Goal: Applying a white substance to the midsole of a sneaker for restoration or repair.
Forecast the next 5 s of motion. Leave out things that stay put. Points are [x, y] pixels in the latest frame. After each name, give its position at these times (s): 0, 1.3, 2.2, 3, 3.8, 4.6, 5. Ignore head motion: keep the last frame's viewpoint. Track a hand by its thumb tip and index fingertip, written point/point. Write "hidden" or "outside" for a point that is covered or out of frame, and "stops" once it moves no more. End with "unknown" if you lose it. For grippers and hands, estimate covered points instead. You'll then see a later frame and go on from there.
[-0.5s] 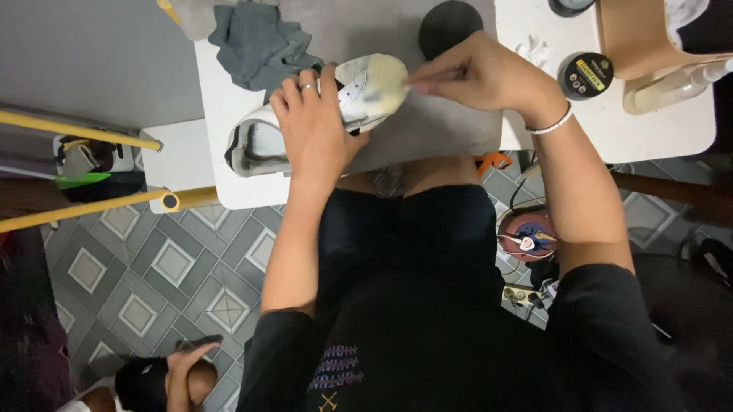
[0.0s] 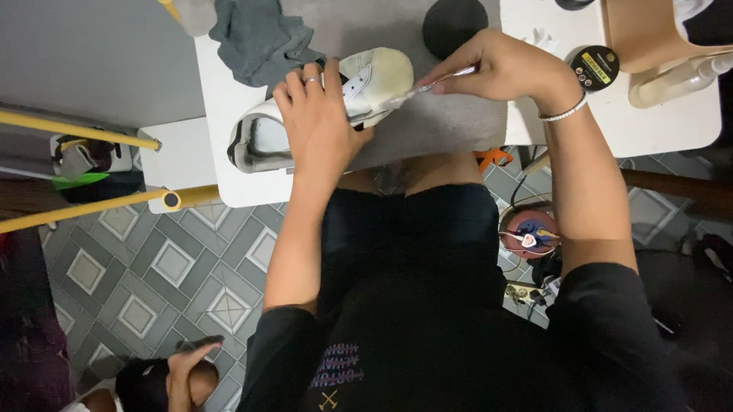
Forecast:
white sneaker with cream toe: [322, 111] [318, 106] [318, 97] [316, 109] [318, 112] [320, 117] [323, 127]
toothbrush: [428, 86] [433, 66] [436, 78] [429, 108] [401, 107] [417, 89] [407, 90]
right hand: [434, 96]/[420, 83] [446, 67]/[432, 60] [449, 80]/[436, 73] [437, 120]/[427, 107] [403, 127]/[396, 123] [420, 100]/[405, 88] [415, 98]/[405, 95]

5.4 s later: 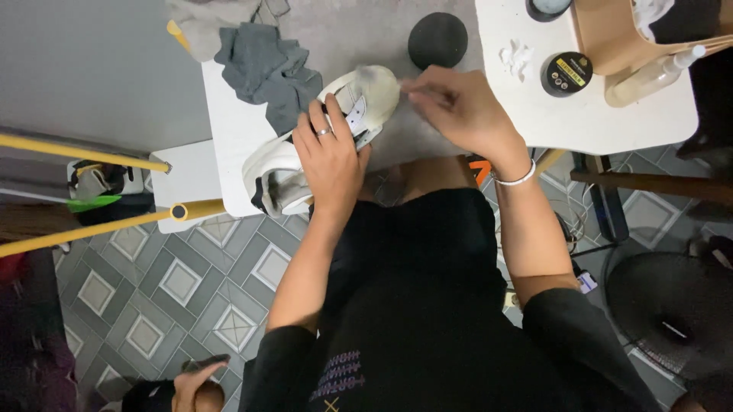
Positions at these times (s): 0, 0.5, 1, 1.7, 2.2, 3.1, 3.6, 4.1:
toothbrush: [403, 86] [401, 102] [408, 95] [424, 97] [426, 99] [411, 103] [403, 90] [394, 84]
left hand: [366, 144]/[329, 99] [364, 145]/[329, 100] [362, 147]/[330, 102] [352, 125]/[329, 100] [355, 126]/[328, 101] [355, 138]/[329, 99] [362, 136]/[322, 87] [362, 137]/[324, 89]
right hand: [413, 95]/[404, 92] [409, 106]/[402, 108] [417, 102]/[419, 108] [430, 104]/[425, 100] [433, 111]/[428, 108] [413, 109]/[416, 105] [404, 99]/[401, 97] [400, 93]/[395, 101]

